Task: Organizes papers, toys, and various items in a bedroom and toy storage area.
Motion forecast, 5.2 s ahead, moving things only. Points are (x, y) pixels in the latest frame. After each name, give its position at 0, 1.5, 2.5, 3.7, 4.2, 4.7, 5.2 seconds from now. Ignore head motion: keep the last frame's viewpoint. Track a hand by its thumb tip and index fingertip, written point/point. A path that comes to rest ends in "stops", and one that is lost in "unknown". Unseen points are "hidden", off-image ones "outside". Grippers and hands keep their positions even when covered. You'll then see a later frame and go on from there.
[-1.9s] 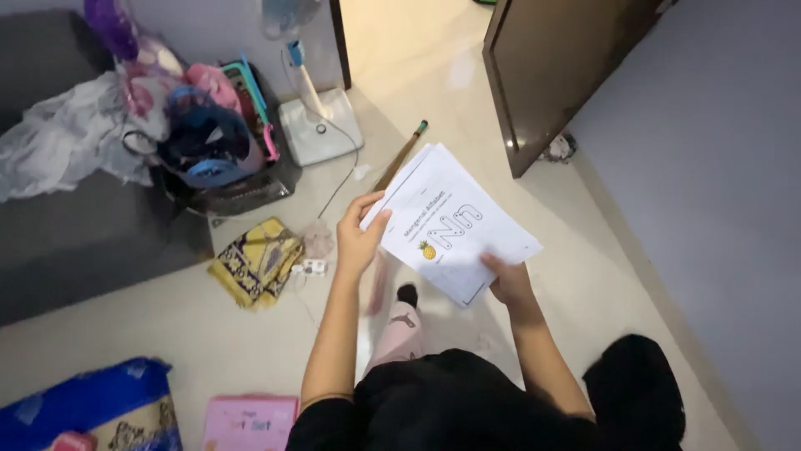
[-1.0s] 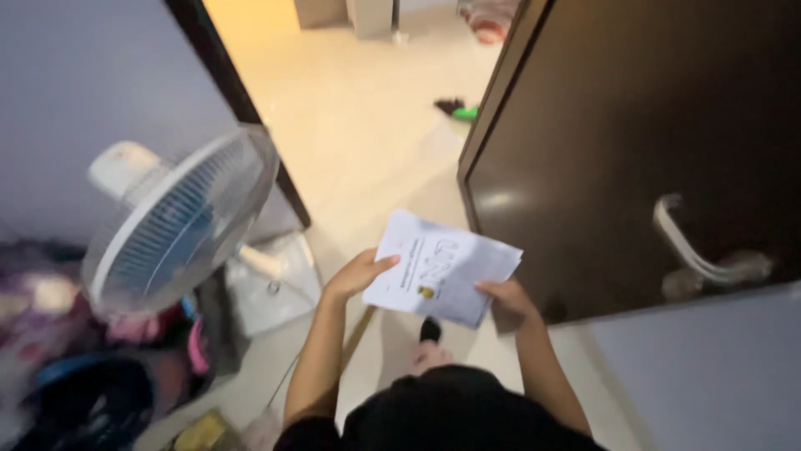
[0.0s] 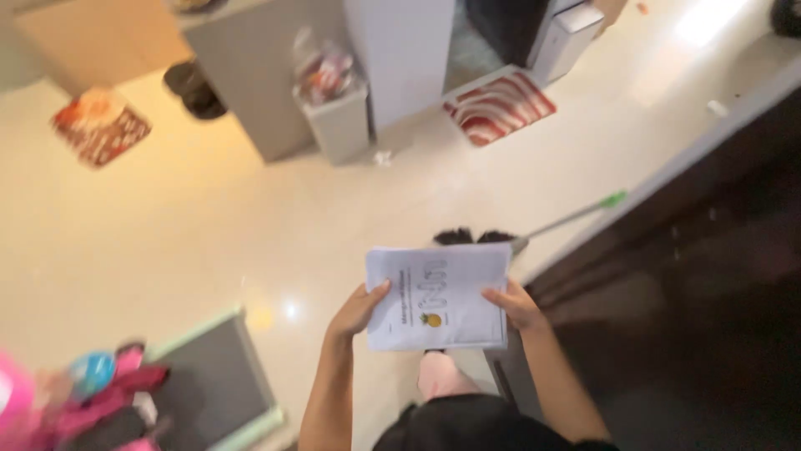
stack of alphabet worksheets: (437, 297) outside outside outside outside outside outside
left hand: (389, 283)/(401, 282) outside outside outside outside outside outside
right hand: (485, 291)/(476, 273) outside outside outside outside outside outside

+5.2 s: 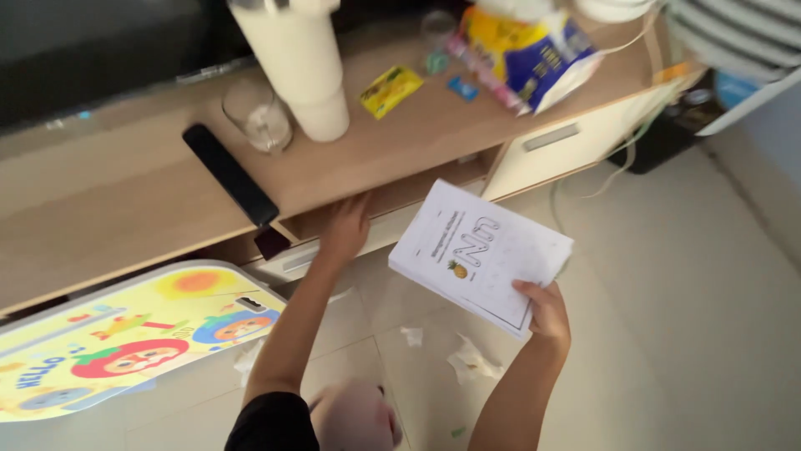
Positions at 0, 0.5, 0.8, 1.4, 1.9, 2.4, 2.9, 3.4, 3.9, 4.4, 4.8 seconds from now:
stack of alphabet worksheets: (479, 257) (450, 235) (457, 221) (441, 189) (437, 202) hidden hidden hidden hidden hidden hidden
large crumpled white tissue: (473, 362) (473, 362) (473, 362) (473, 362) (473, 362) (473, 362) (473, 362) (473, 362) (473, 362) (478, 362) (442, 402)
small white tissue scrap: (412, 336) (412, 336) (412, 336) (412, 336) (412, 336) (412, 336) (412, 336) (412, 336) (412, 336) (423, 329) (425, 376)
left hand: (367, 215)/(366, 196) (351, 182)/(341, 170) (369, 167)/(359, 153) (370, 165)/(362, 148) (380, 196)/(371, 188) (392, 188)/(380, 172) (404, 189)/(381, 167) (392, 181)/(381, 166) (404, 285)/(408, 257) (414, 363)/(424, 336) (405, 355)/(410, 340)
right hand: (518, 283)/(516, 265) (466, 272)/(479, 243) (469, 255)/(479, 231) (433, 205)/(445, 185) (431, 216)/(443, 197) (387, 162)/(382, 158) (423, 138)/(411, 131) (415, 143)/(413, 138) (455, 274)/(446, 251) (479, 386)/(487, 350) (465, 366)/(465, 343)

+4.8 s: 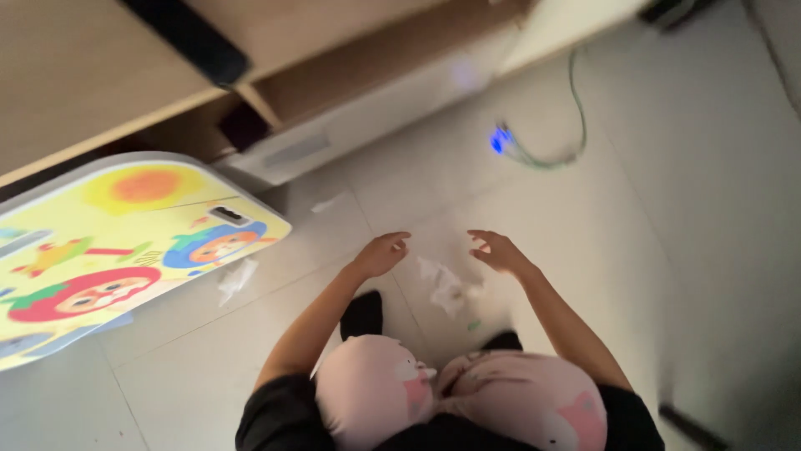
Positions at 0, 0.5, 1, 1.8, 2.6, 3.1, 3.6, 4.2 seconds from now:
left hand: (406, 250)/(409, 235) (325, 240)/(298, 199) outside unknown
right hand: (469, 254)/(467, 232) (394, 179)/(384, 161) outside unknown

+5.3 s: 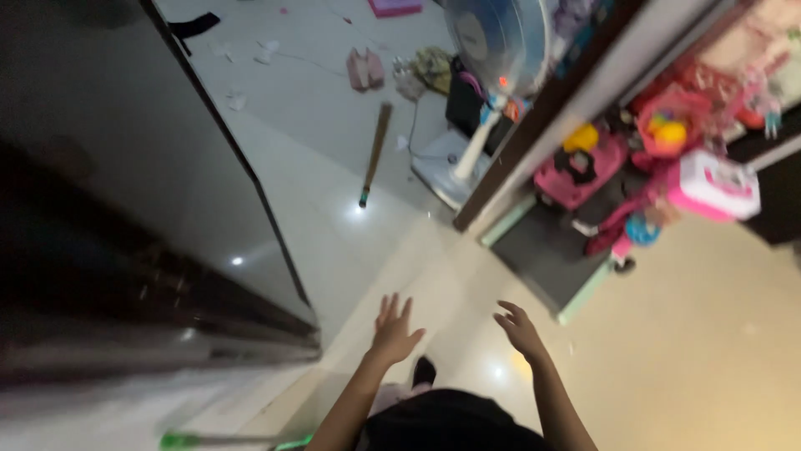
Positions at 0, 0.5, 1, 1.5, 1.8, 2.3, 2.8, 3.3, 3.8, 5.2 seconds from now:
left hand: (424, 332)/(410, 296) (319, 221)/(292, 211) (328, 53)/(316, 38) (289, 26)/(275, 18) outside outside outside outside outside outside
right hand: (496, 314)/(499, 302) (362, 160)/(364, 141) (392, 79)/(402, 73) (351, 3)/outside outside outside outside outside outside outside

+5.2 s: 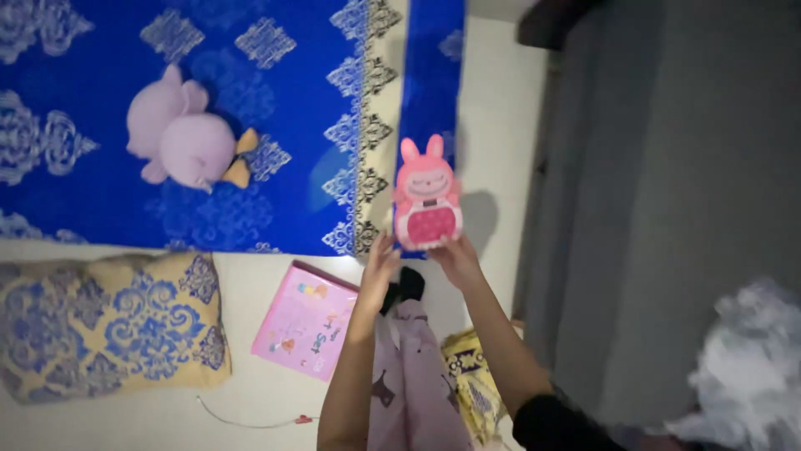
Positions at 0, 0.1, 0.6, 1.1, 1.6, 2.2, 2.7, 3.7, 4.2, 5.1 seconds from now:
pink bunny toy: (427, 200) (457, 230) outside outside outside outside outside outside outside outside
left hand: (395, 252)/(383, 230) (430, 263)/(417, 233) outside/(592, 450) outside outside outside outside outside outside outside
right hand: (446, 236)/(444, 225) (474, 278)/(472, 260) outside outside outside outside outside outside outside outside

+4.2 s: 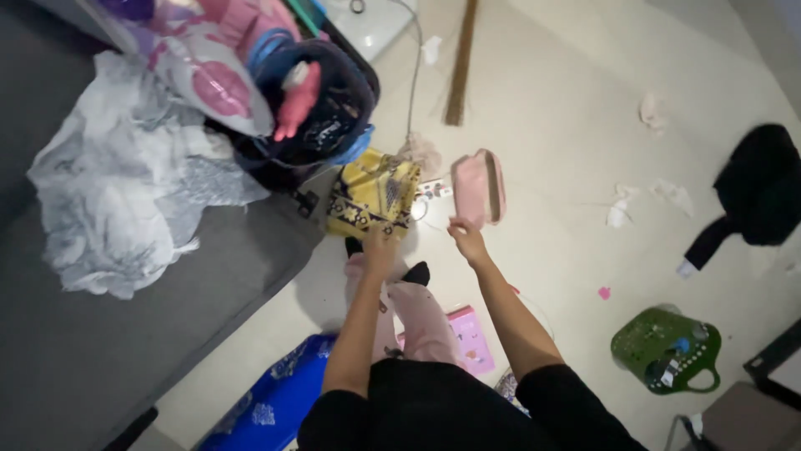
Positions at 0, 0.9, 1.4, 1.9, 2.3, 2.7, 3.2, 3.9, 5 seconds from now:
pink bunny toy: (298, 100) (311, 66) (363, 30) (410, 65) (447, 101) outside (312, 69) (318, 126) (318, 126)
blue and pink woven tote basket: (315, 110) (328, 76) (345, 79) (336, 110) (347, 143) (386, 221) (572, 263) (463, 189) (605, 157)
dark navy printed bag: (328, 113) (336, 81) (356, 46) (390, 76) (426, 132) (406, 136) (294, 98) (288, 117) (302, 134)
left hand: (399, 243)/(385, 221) (306, 109)/(294, 82) (346, 63)/(345, 27) (386, 103)/(391, 63) (426, 139)/(433, 104) (317, 53)/outside (315, 91)/(312, 70) (322, 152)/(296, 118) (674, 163)/(660, 104)
right hand: (449, 228)/(450, 221) (377, 117)/(379, 116) (422, 85)/(431, 86) (448, 139)/(452, 143) (458, 177)/(460, 171) (484, 201)/(484, 192) (584, 263)/(589, 266) (547, 206)/(548, 207) (642, 157)/(647, 138)

